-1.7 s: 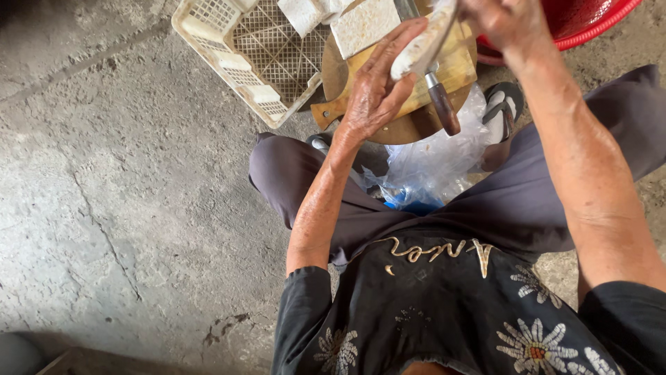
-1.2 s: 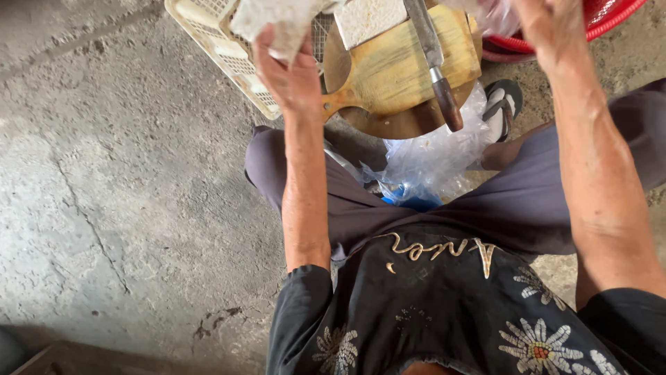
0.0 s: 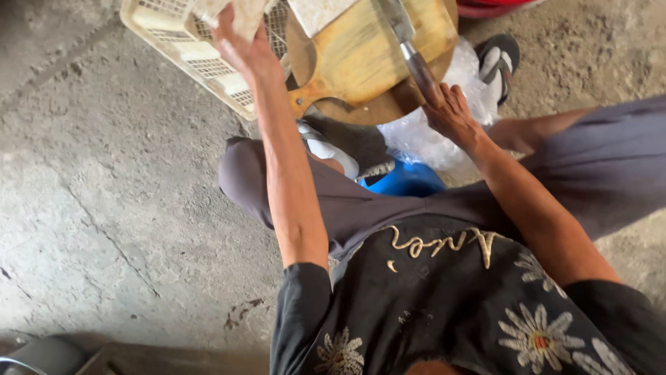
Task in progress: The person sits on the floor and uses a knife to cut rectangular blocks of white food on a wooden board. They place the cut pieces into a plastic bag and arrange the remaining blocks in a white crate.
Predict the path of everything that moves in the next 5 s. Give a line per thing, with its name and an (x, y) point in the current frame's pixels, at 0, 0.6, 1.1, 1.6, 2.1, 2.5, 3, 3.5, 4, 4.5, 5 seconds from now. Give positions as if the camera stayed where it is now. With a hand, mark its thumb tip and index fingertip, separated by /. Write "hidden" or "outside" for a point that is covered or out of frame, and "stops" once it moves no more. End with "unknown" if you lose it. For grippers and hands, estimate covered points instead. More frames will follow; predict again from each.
translucent plastic bag: (442, 123) (442, 123) (442, 123) (433, 118) (434, 125) (431, 123) (445, 143) (418, 146) (416, 148) (425, 149) (431, 157)
left hand: (230, 15)/(222, 7) outside (378, 106)/(372, 96) (406, 133)/(403, 130) (394, 143)/(385, 141) (401, 130)/(392, 127) (396, 131)/(401, 129) (386, 160)/(386, 144) (373, 141)/(387, 138) (398, 158)/(410, 157) (426, 209)/(439, 212)
right hand: (430, 116)/(424, 102) (443, 127)/(437, 106) (452, 103)/(453, 98) (418, 144)/(404, 116) (469, 119)/(451, 104) (467, 119)/(457, 99) (481, 119)/(475, 99) (404, 190)/(390, 175) (409, 131)/(407, 114) (456, 154)/(446, 132) (442, 178)/(442, 151)

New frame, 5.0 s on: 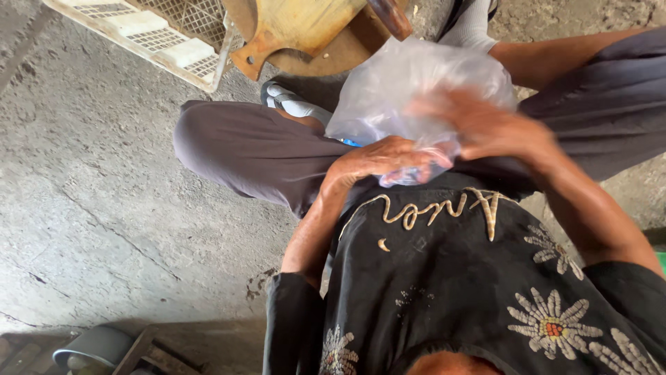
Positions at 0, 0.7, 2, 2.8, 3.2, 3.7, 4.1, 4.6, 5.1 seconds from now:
knife with wooden handle: (384, 10) (384, 10) (384, 10) outside outside outside outside outside outside
translucent plastic bag: (416, 102) (469, 31) (448, 1) outside stops
left hand: (420, 163)/(436, 163) (387, 52)/(393, 20) (283, 20)/outside outside outside outside outside outside outside
right hand: (434, 124)/(430, 90) outside outside outside outside outside unknown

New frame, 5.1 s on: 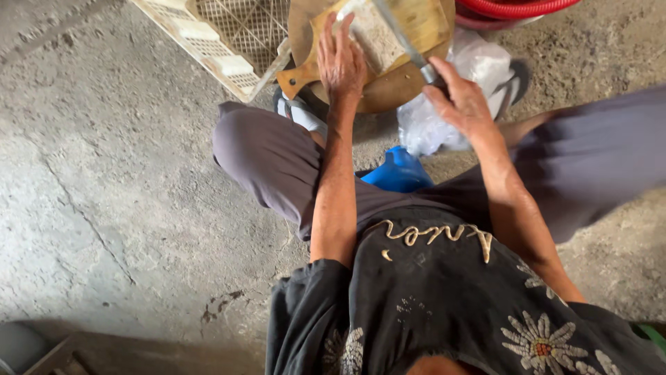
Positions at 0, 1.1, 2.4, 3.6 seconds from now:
white rectangular food block: (373, 34) (375, 35) (379, 26) (362, 18)
knife with wooden handle: (412, 52) (397, 59) (451, 67) (443, 37)
left hand: (349, 46)/(349, 19) (358, 42)/(356, 18) (391, 36)/(371, 3) (321, 20)/(293, 2)
right hand: (425, 93)/(432, 61) (415, 98)/(414, 69) (449, 91)/(457, 60) (441, 65)/(452, 31)

